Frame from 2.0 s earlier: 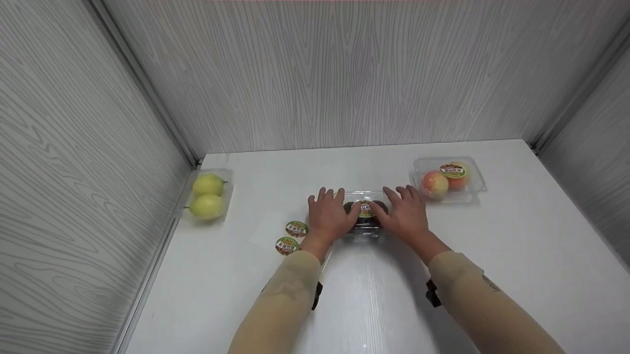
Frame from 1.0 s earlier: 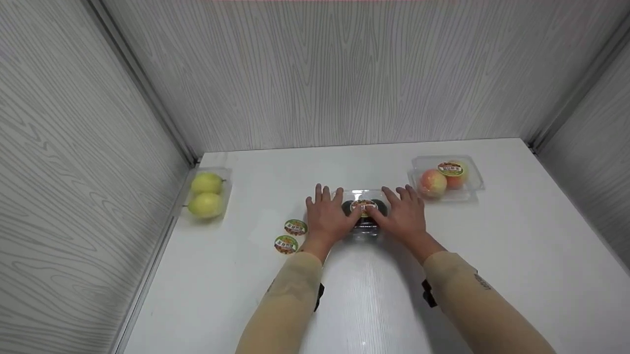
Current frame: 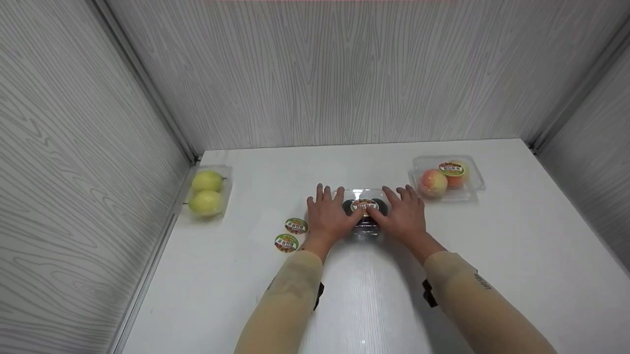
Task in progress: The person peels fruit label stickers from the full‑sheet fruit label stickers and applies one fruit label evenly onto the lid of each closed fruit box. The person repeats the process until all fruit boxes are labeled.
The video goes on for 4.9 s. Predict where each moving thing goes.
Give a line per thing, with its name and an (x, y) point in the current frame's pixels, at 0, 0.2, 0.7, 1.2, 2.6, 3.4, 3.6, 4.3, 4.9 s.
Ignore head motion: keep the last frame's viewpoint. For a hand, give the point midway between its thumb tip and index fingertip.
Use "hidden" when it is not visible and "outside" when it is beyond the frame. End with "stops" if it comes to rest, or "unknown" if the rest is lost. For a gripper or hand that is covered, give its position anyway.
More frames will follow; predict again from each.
right hand: (373, 194) (373, 194) (374, 193) (376, 193) (377, 193) (380, 203) (384, 211) stops

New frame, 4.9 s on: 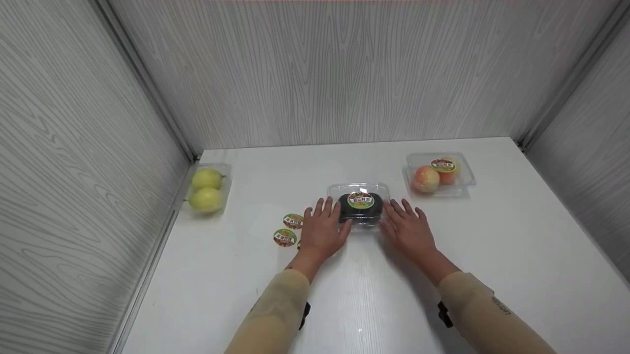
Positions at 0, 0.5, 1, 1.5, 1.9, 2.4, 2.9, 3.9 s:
clear plastic box of dark avocado: (359, 206) (360, 202) (363, 198) (366, 190) (368, 185) (370, 179) stops
left hand: (340, 207) (340, 202) (343, 198) (347, 190) unknown
right hand: (379, 208) (381, 204) (383, 198) (386, 190) unknown

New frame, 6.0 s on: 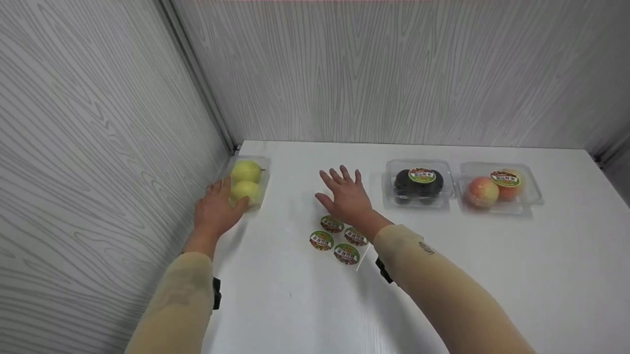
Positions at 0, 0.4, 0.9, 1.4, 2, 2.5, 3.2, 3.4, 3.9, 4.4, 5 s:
clear plastic box of two yellow pears: (245, 182) (245, 181) (250, 181) (261, 182) (270, 182) (297, 181) (324, 188) (331, 192) (336, 200) stops
left hand: (233, 183) (227, 189) (234, 190) (241, 190) (251, 190) (278, 188) (307, 196) (312, 201) (320, 211) (326, 221) (341, 221)
right hand: (315, 178) (281, 188) unknown

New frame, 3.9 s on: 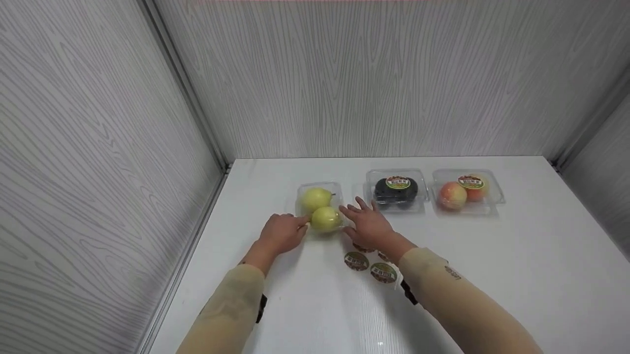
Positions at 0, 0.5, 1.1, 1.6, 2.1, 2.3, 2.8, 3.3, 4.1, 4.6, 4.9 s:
clear plastic box of two yellow pears: (321, 207) (319, 209) (317, 207) (320, 206) (319, 205) (320, 204) (319, 203) (319, 205) (323, 208) (326, 212) (331, 215)
left hand: (306, 217) (311, 226) (325, 225) (304, 202) (291, 198) (292, 199) (292, 201) (295, 202) (297, 207) (299, 212) (304, 217)
right hand: (338, 213) (341, 209) (341, 203) (337, 206) (332, 211) (332, 211) (333, 210) (337, 209) (341, 211) (345, 214) (351, 218)

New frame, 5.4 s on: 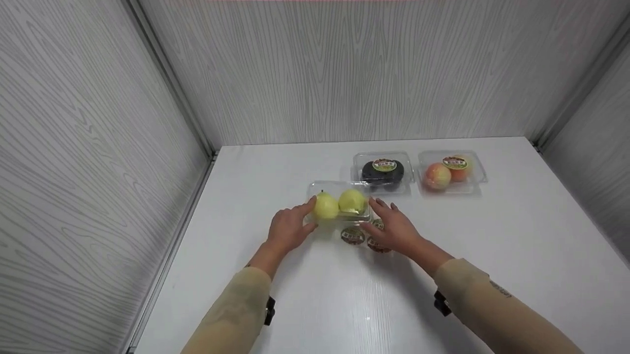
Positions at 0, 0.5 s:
clear plastic box of two yellow pears: (339, 204) (362, 211)
left hand: (312, 206) (333, 214)
right hand: (362, 207) (386, 214)

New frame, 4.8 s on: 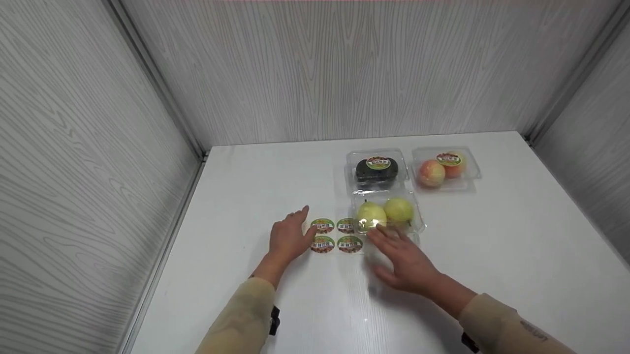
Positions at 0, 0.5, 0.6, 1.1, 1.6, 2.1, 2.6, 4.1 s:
sheet of oval fruit label stickers: (323, 235) (323, 235) (323, 235) (323, 235) (319, 236) (315, 237) (314, 238) (285, 208)
left hand: (308, 212) (297, 214) (297, 214) (298, 215) (301, 221) (302, 224) (303, 228) (283, 184)
right hand: (367, 244) (337, 260) (336, 259) (333, 255) (330, 258) (326, 259) (327, 259) (324, 217)

